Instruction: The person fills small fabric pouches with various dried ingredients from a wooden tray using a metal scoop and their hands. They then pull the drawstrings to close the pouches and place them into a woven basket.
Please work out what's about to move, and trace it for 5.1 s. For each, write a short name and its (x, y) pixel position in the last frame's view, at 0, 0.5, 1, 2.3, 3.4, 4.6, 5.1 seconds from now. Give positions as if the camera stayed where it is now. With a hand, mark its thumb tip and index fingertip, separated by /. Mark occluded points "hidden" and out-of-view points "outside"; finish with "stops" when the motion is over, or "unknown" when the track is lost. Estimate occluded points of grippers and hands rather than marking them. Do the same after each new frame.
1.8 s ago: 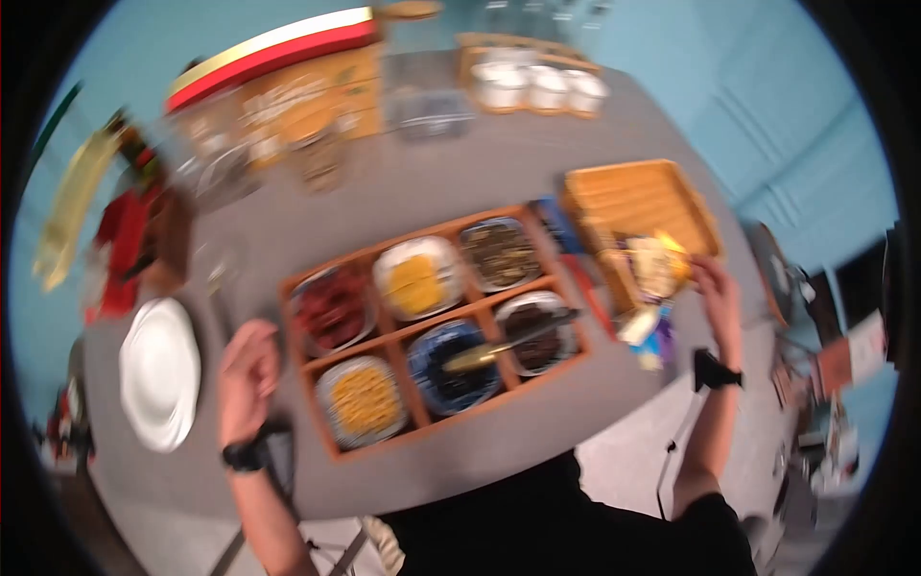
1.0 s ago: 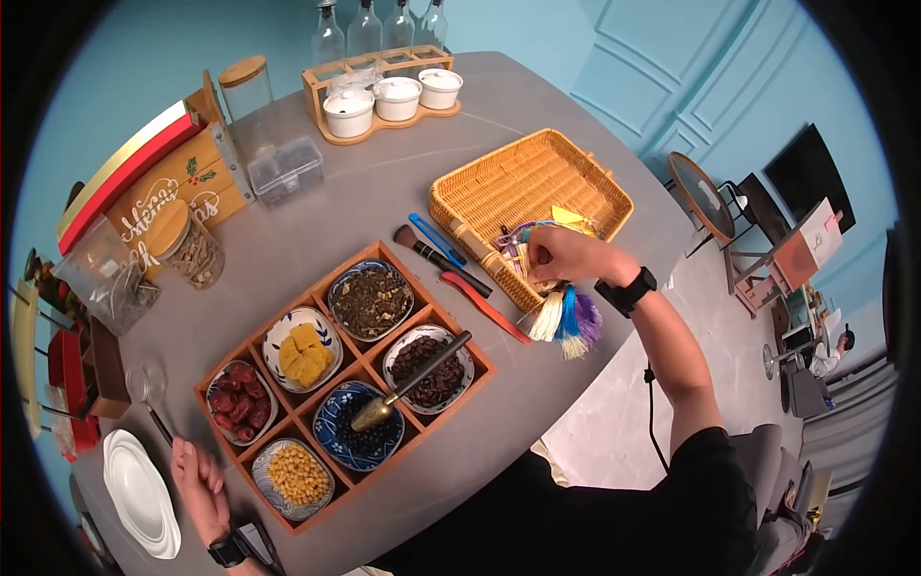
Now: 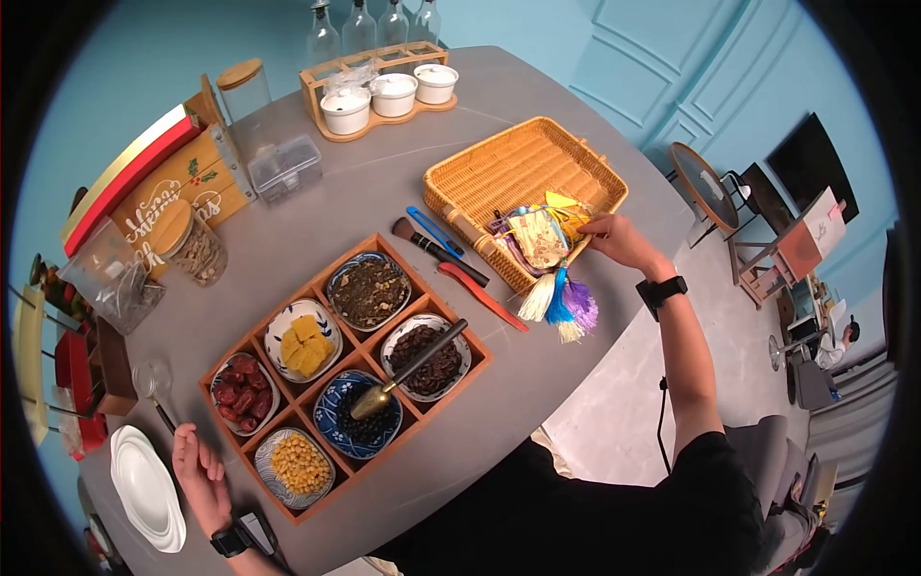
cream patterned drawstring pouch: (538, 239) (538, 239) (536, 238) (472, 208) (204, 460) (216, 463) (219, 460)
left hand: (186, 433)/(190, 426) (192, 439)/(191, 438) (198, 459)/(194, 481) (189, 447)/(197, 449) (234, 479)/(200, 429) (250, 475)/(212, 434) (248, 468)/(205, 434)
right hand: (591, 241)/(579, 228) (585, 219)/(584, 211) (543, 252)/(549, 245) (486, 188)/(496, 179) (206, 463)/(204, 451) (226, 477)/(217, 472) (427, 373)/(403, 357)

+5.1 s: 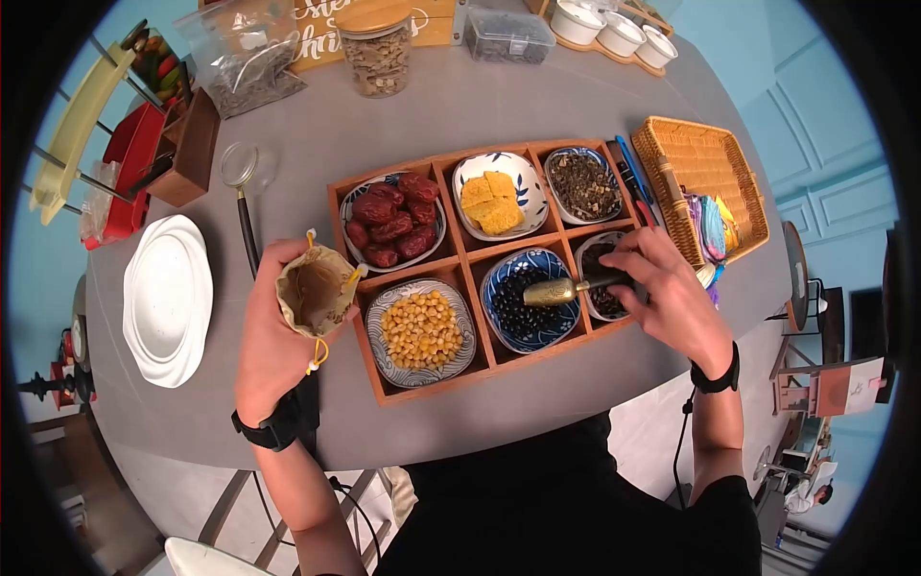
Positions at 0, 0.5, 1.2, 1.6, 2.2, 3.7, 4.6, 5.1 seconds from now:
cream patterned drawstring pouch: (317, 291) (319, 289) (341, 296) (344, 298) stops
metal scoop with black handle: (587, 285) (545, 279) (479, 313) (477, 316) (516, 293) (465, 316) (495, 293) (476, 323)
left hand: (358, 315)/(321, 249) (348, 316)/(319, 257) (339, 331)/(327, 260) (343, 331)/(333, 261) (356, 326)/(342, 267) (345, 329)/(336, 261) (345, 329)/(335, 266) (344, 330)/(341, 270)
right hand: (624, 293)/(617, 265) (599, 311)/(588, 275) (516, 314)/(513, 295) (506, 293)/(502, 292) (599, 254)/(577, 260) (505, 283)/(499, 288) (598, 293)/(575, 275) (526, 349)/(518, 323)

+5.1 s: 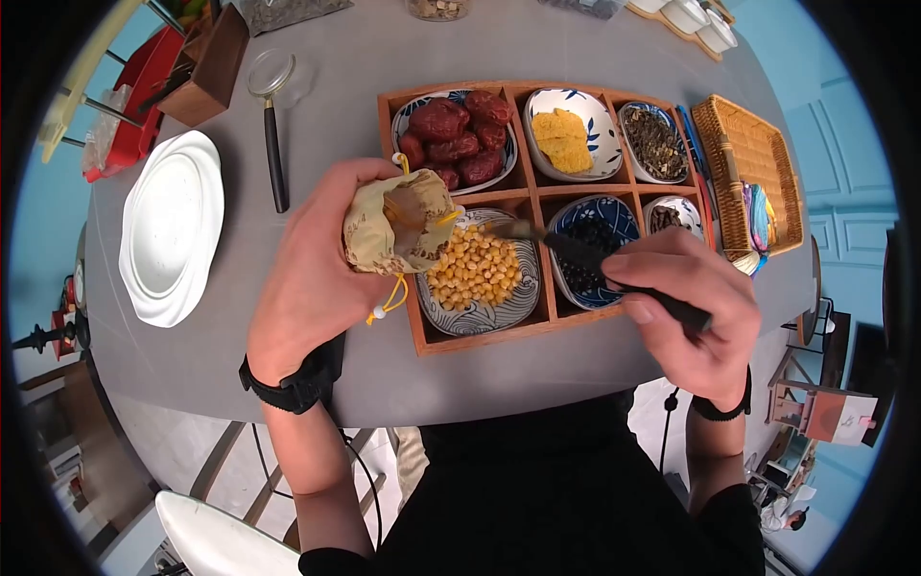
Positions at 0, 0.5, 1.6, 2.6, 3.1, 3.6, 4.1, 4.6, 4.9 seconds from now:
cream patterned drawstring pouch: (399, 223) (397, 227) (397, 230) (455, 320) (422, 314) (392, 300) (392, 308) (445, 374) (452, 368)
metal scoop with black handle: (590, 259) (554, 270) (595, 224) (589, 276) (581, 273) (632, 255) (637, 231) (589, 231) (577, 275)
left hand: (386, 262)/(393, 186) (388, 263)/(397, 192) (384, 266)/(386, 193) (429, 353)/(444, 279) (435, 358)/(440, 289) (420, 345)/(397, 255) (408, 340)/(395, 271) (428, 398)/(445, 334) (435, 390)/(449, 328)
right hand: (624, 302)/(622, 269) (593, 255)/(580, 253) (713, 258)/(674, 224) (617, 265)/(601, 262) (622, 247)/(597, 255) (714, 235)/(684, 240) (714, 248)/(686, 226) (627, 250)/(610, 220) (614, 266)/(596, 261)

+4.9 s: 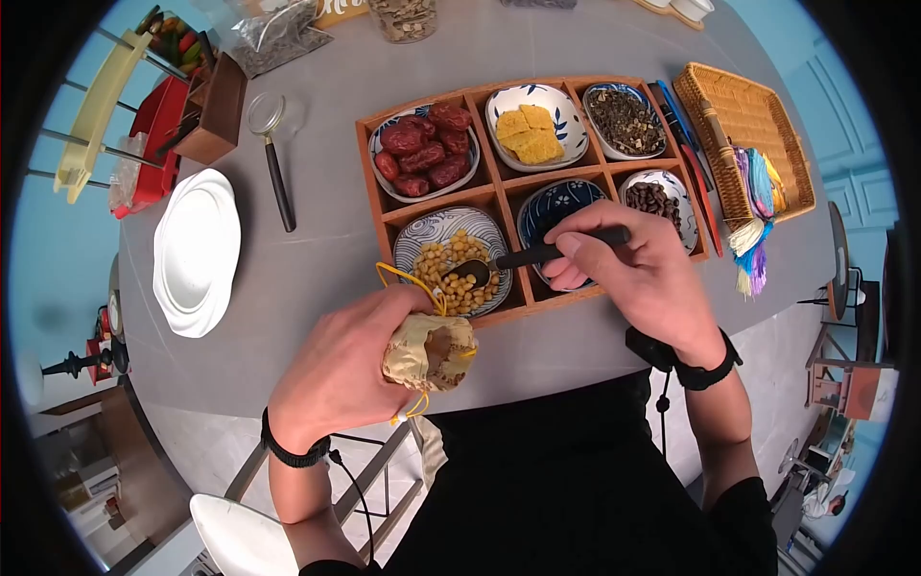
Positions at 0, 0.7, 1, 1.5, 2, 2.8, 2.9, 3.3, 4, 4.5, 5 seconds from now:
cream patterned drawstring pouch: (430, 351) (385, 333) (393, 315) (406, 360) (420, 354) (433, 356) (431, 357) (389, 358) (394, 334) (422, 349) (433, 348)
metal scoop with black handle: (532, 255) (557, 241) (518, 292) (554, 275) (520, 253) (529, 259) (529, 262) (530, 255) (561, 249) (536, 222) (525, 262)
left hand: (419, 373)/(424, 315) (399, 360)/(382, 294) (406, 342)/(385, 280) (400, 375)/(396, 315) (412, 372)/(408, 317) (426, 371)/(424, 316) (413, 375)/(419, 317) (410, 381)/(399, 316) (397, 362)/(387, 298) (406, 375)/(412, 316) (419, 369)/(424, 311)
right hand: (566, 242)/(552, 241) (626, 208)/(599, 220) (598, 282)/(569, 276) (584, 294)/(579, 266) (548, 274)/(537, 247) (562, 234)/(548, 247) (563, 233)/(546, 249) (596, 223)/(571, 236) (657, 254)/(628, 228) (575, 241)/(552, 221) (564, 241)/(544, 249)

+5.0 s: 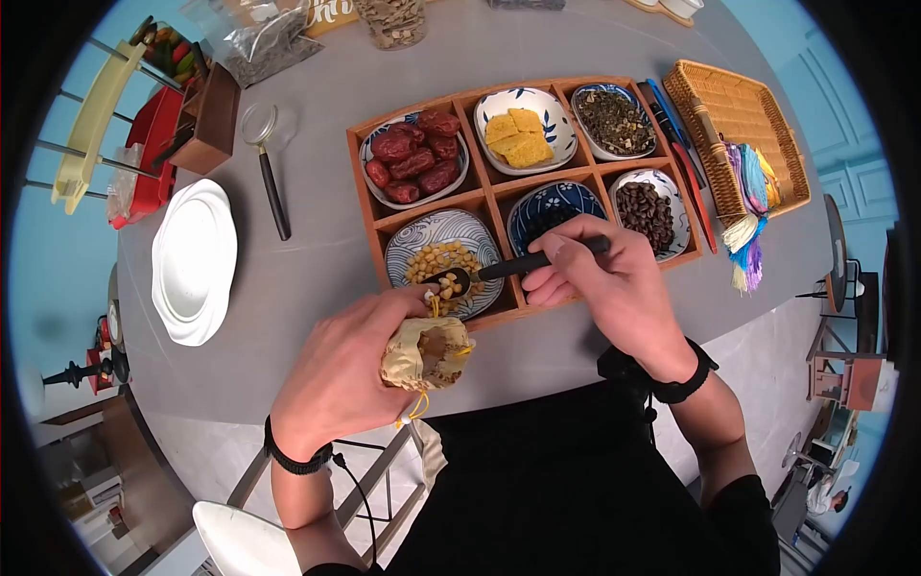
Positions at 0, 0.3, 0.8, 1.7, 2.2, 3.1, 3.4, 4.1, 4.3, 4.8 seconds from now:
cream patterned drawstring pouch: (426, 353) (378, 368) (402, 339) (302, 206) (620, 202) (727, 281) (714, 229) (768, 175) (774, 89) (701, 84)
metal scoop with black handle: (515, 265) (531, 253) (513, 313) (537, 258) hidden hidden hidden (527, 263) stops
left hand: (414, 373)/(417, 316) (400, 381)/(386, 318) (412, 371)/(390, 304) (266, 189)/(324, 133) (634, 163)/(631, 157) (761, 277)/(727, 281) (731, 160)/(720, 223) (726, 99)/(711, 95) (630, 106)/(599, 79) (377, 214)/(381, 187)
right hand: (553, 244)/(534, 252) (595, 221)/(568, 233) (602, 329)/(574, 308) (635, 244)/(631, 220) (715, 212)/(698, 196) (779, 219)/(765, 183) (755, 300)/(761, 198) (769, 175)/(772, 164) (771, 75)/(772, 91) (707, 74)/(710, 75)

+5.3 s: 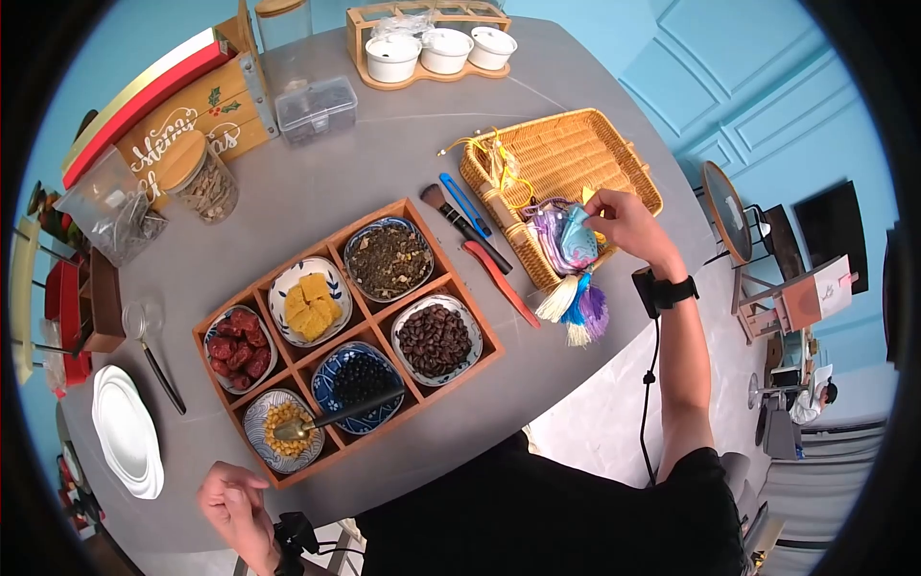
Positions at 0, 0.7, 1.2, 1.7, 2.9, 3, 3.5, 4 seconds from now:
metal scoop with black handle: (337, 415) (337, 415) (337, 415) (337, 415) (329, 414) (337, 413) (411, 359) (415, 371)
light blue drawstring pouch: (577, 238) (452, 469) (389, 499) (384, 496) (370, 505) (370, 508) (384, 482) (392, 471)
left hand: (227, 481)/(251, 481) (476, 515)/(438, 418) (417, 530)/(400, 472) (391, 520)/(370, 472) (369, 516)/(340, 474) (372, 518)/(342, 475) (369, 502)/(353, 462) (366, 495)/(357, 449)
right hand: (590, 224)/(590, 216) (495, 486)/(482, 482) (431, 516)/(404, 512) (433, 504)/(403, 483) (387, 411)/(368, 395) (387, 413)/(374, 395) (452, 369)/(441, 348) (434, 369)/(432, 358)

